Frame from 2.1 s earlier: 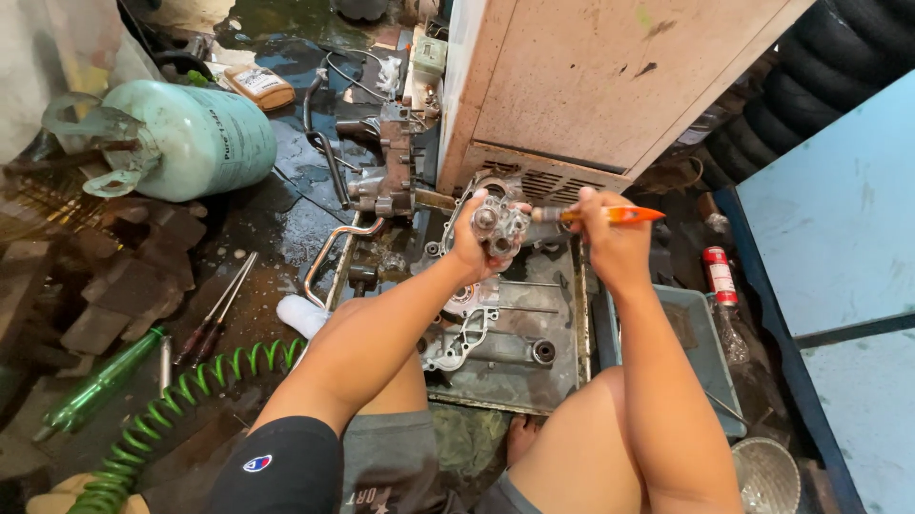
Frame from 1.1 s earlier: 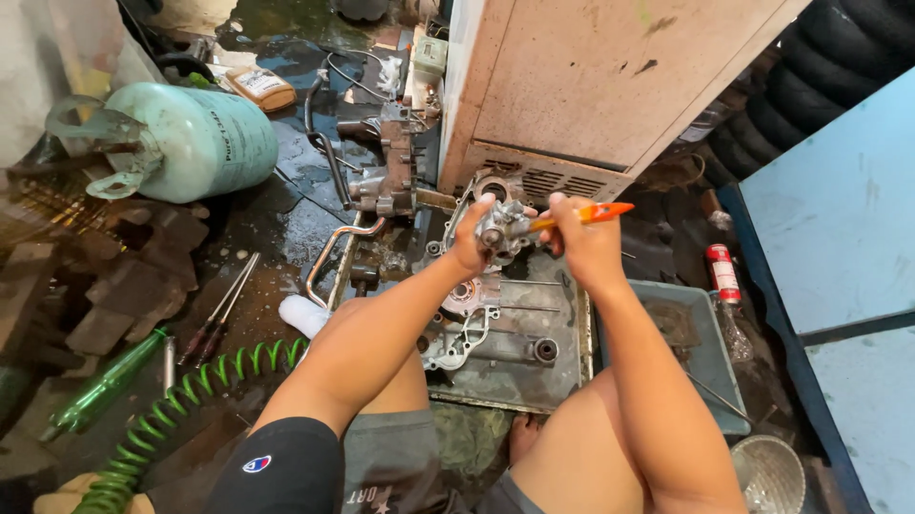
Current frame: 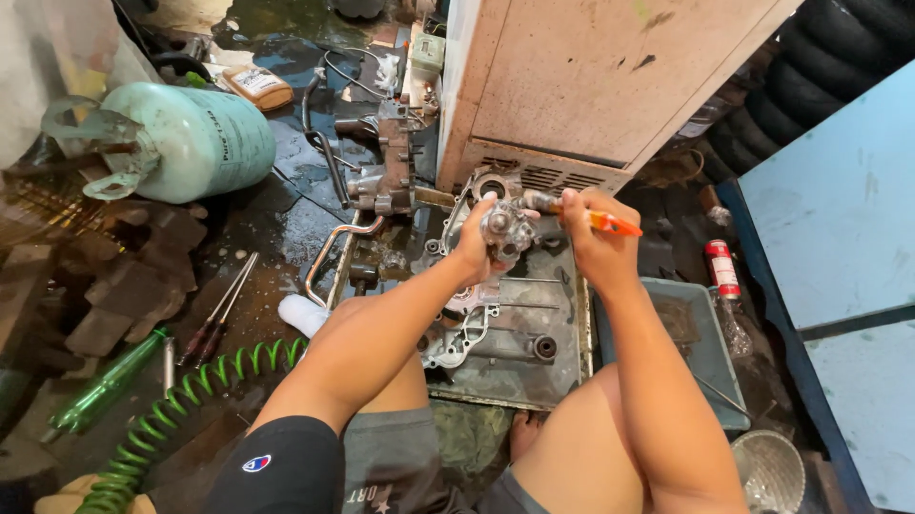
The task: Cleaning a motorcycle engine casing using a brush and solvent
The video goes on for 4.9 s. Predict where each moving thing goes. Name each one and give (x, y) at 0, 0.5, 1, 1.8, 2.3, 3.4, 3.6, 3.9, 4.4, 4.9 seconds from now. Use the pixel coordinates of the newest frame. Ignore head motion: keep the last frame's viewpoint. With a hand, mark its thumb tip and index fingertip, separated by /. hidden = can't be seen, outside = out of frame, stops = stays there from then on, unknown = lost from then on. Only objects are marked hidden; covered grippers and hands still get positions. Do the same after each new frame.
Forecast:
small silver metal engine part: (506, 230) (511, 229) (524, 232) (516, 238) (514, 243) (521, 239) (521, 235) (523, 236) (518, 226) (516, 221)
orange-handled brush: (583, 214) (577, 220) (600, 213) (625, 212) (602, 221) (584, 223) (572, 226) (570, 231) (578, 222) (590, 216)
left hand: (491, 195)/(522, 209) (490, 193)/(519, 229) (545, 263)/(535, 205) (522, 252)/(525, 211) (516, 252)/(531, 219) (505, 260)/(524, 212) (505, 259)/(515, 207) (509, 258)/(516, 209) (525, 256)/(504, 212) (540, 244)/(514, 205)
right hand: (567, 195)/(561, 219) (557, 202)/(560, 231) (586, 195)/(574, 212) (626, 183)/(604, 209) (595, 198)/(584, 221) (550, 206)/(550, 238) (547, 216)/(547, 241) (542, 224)/(546, 255) (551, 207)/(549, 236) (566, 198)/(555, 222)

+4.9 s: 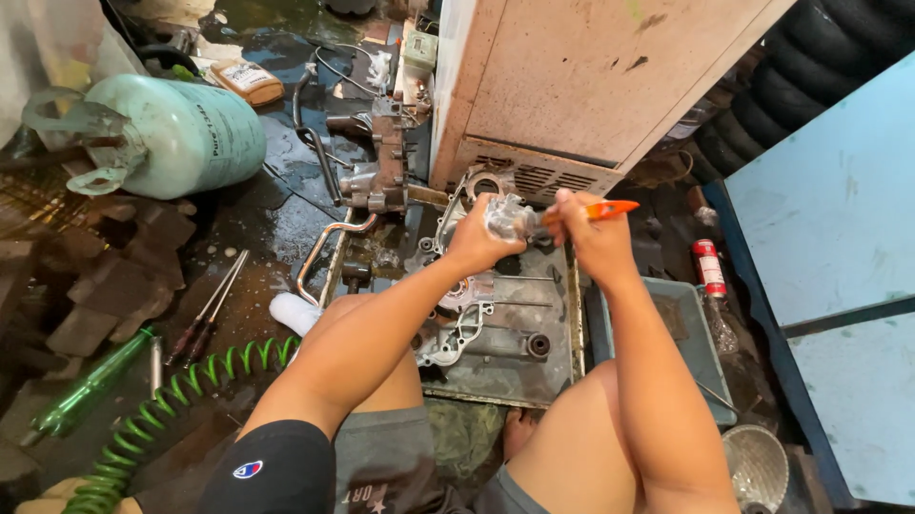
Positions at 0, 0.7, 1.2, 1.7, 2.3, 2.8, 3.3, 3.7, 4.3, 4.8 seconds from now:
orange-handled brush: (582, 213) (587, 208) (589, 208) (589, 213) (588, 213) (596, 209) (567, 212) (568, 214) (545, 223) (575, 211)
left hand: (533, 241)/(506, 202) (520, 225)/(504, 224) (522, 248)/(508, 193) (505, 228)/(501, 184) (515, 236)/(507, 190) (519, 234)/(501, 185) (497, 191)/(510, 195) (479, 174)/(513, 196) (481, 182)/(484, 184) (490, 181)/(487, 181)
right hand: (559, 195)/(548, 219) (589, 182)/(567, 202) (585, 185)/(565, 206) (582, 187)/(564, 207) (582, 189)/(566, 212) (592, 181)/(570, 204) (544, 199)/(534, 200) (564, 193)/(543, 209) (525, 208)/(515, 225) (569, 191)/(552, 210)

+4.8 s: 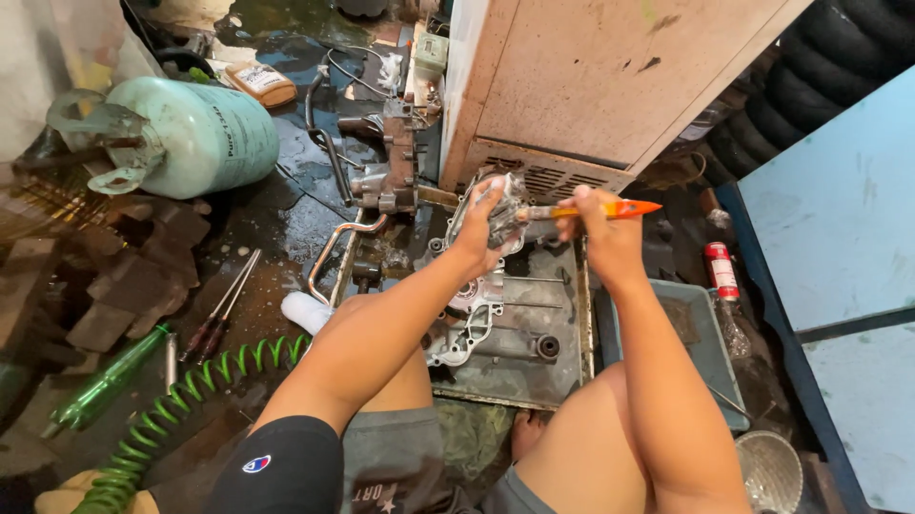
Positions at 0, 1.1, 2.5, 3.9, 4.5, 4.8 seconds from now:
small silver metal engine part: (503, 211) (508, 214) (519, 229) (518, 218) (507, 212) (509, 217)
orange-handled brush: (586, 210) (580, 222) (610, 209) (591, 215) (590, 217) (579, 220)
left hand: (500, 180)/(497, 180) (513, 210)/(505, 182) (516, 230)/(542, 202) (534, 239)/(526, 200) (520, 205)/(511, 188) (508, 186)/(511, 192)
right hand: (581, 190)/(563, 209) (560, 204)/(548, 227) (605, 184)/(584, 208) (575, 194)/(562, 216) (577, 196)/(560, 210) (559, 206)/(546, 220)

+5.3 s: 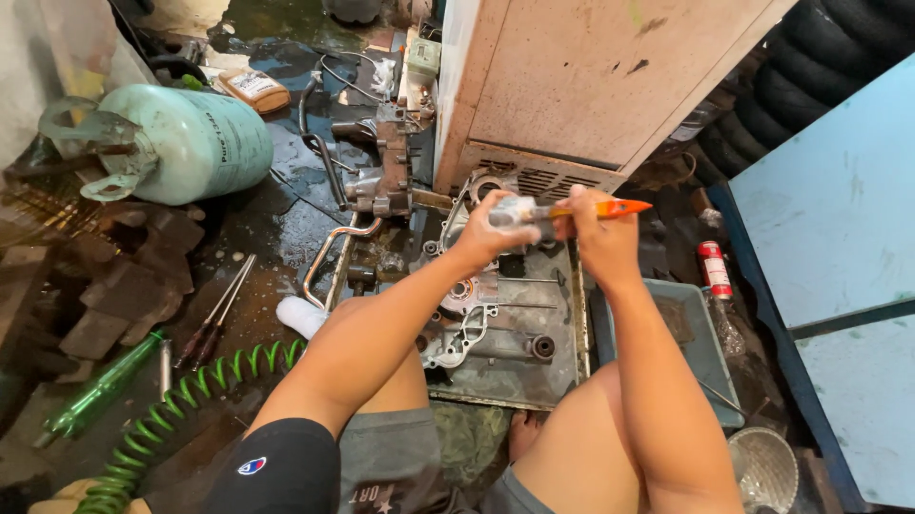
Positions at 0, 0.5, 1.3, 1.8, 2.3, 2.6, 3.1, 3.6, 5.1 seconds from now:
small silver metal engine part: (515, 218) (521, 234) (522, 231) (516, 229) (505, 217) (506, 223) (500, 215) (504, 218) (494, 209)
orange-handled brush: (583, 210) (580, 219) (588, 213) (580, 215) (579, 210) (560, 217) (554, 226) (545, 232) (545, 232)
left hand: (546, 237)/(524, 197) (524, 261)/(521, 216) (523, 258)/(523, 214) (517, 251)/(518, 208) (525, 216)/(506, 199) (493, 187)/(498, 196) (480, 183)/(488, 198) (484, 186)/(493, 202) (477, 183)/(479, 195)
right hand: (576, 192)/(558, 209) (554, 205)/(549, 224) (568, 197)/(555, 213) (568, 198)/(557, 214) (576, 192)/(562, 206) (533, 206)/(527, 217) (524, 214)/(517, 239) (514, 228)/(512, 249) (522, 233)/(511, 232)

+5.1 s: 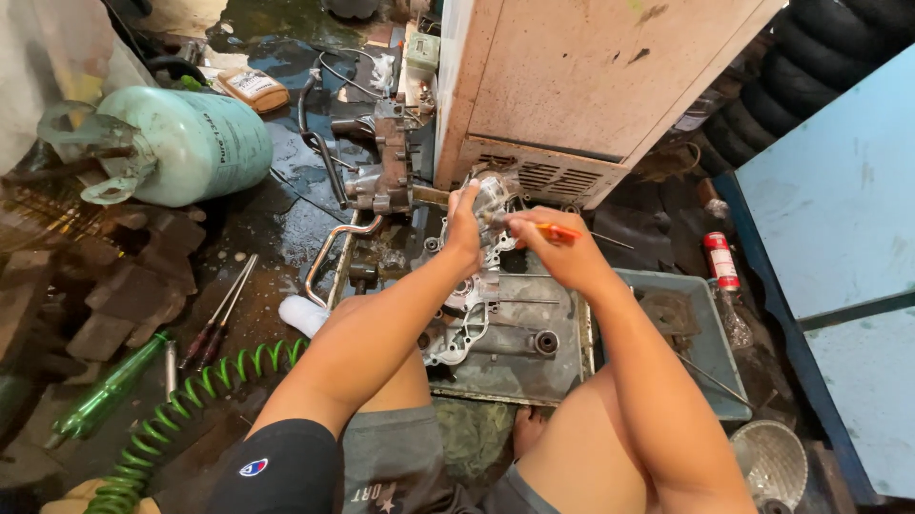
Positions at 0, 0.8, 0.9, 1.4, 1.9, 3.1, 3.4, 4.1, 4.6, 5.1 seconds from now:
small silver metal engine part: (489, 204) (489, 209) (489, 208) (486, 204) (495, 210) (502, 224) (493, 223) stops
orange-handled brush: (539, 226) (548, 222) (550, 221) (547, 220) (558, 197) (572, 209) (539, 227) (555, 215) (537, 226) (545, 226)
left hand: (471, 178)/(473, 190) (464, 178)/(468, 194) (464, 177)/(467, 192) (480, 176)/(473, 191) (491, 185)/(485, 190) (492, 188)/(490, 202) (476, 185)/(480, 195) (476, 199)/(472, 197) stops
right hand: (515, 227)/(505, 226) (520, 215)/(514, 230) (519, 216)/(515, 236) (520, 210)/(512, 227) (539, 203)/(530, 198) (559, 190)/(544, 212) (518, 217)/(511, 220) (532, 207)/(530, 212) (514, 222)/(514, 235) (518, 217)/(517, 241)

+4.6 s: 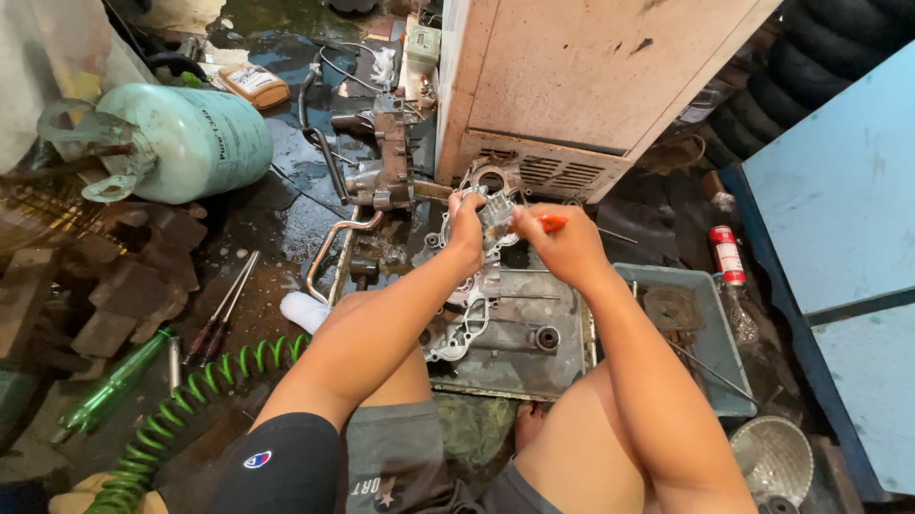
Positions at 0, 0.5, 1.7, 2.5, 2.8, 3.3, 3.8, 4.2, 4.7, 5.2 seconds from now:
small silver metal engine part: (495, 216) (497, 215) (496, 218) (496, 214) (492, 214) (493, 214) (507, 199) (511, 200) (483, 191) (479, 196)
orange-handled brush: (540, 223) (548, 222) (560, 213) (546, 219) (530, 227) (523, 230) (591, 186) (568, 214) (524, 200) (525, 194)
left hand: (482, 193)/(474, 191) (478, 194)/(471, 192) (479, 189)/(480, 191) (475, 190)/(477, 200) (473, 184)/(476, 194) (467, 186)/(464, 193) (533, 226)/(498, 175) (524, 224)/(512, 171) (498, 208)/(477, 164) (484, 214)/(471, 172)
right hand: (517, 218)/(517, 231) (521, 214)/(519, 237) (542, 202)/(534, 220) (525, 208)/(522, 231) (506, 217)/(508, 233) (503, 227)/(505, 243) (588, 174)/(571, 172) (542, 216)/(540, 225) (498, 202)/(502, 208) (503, 190)/(510, 207)

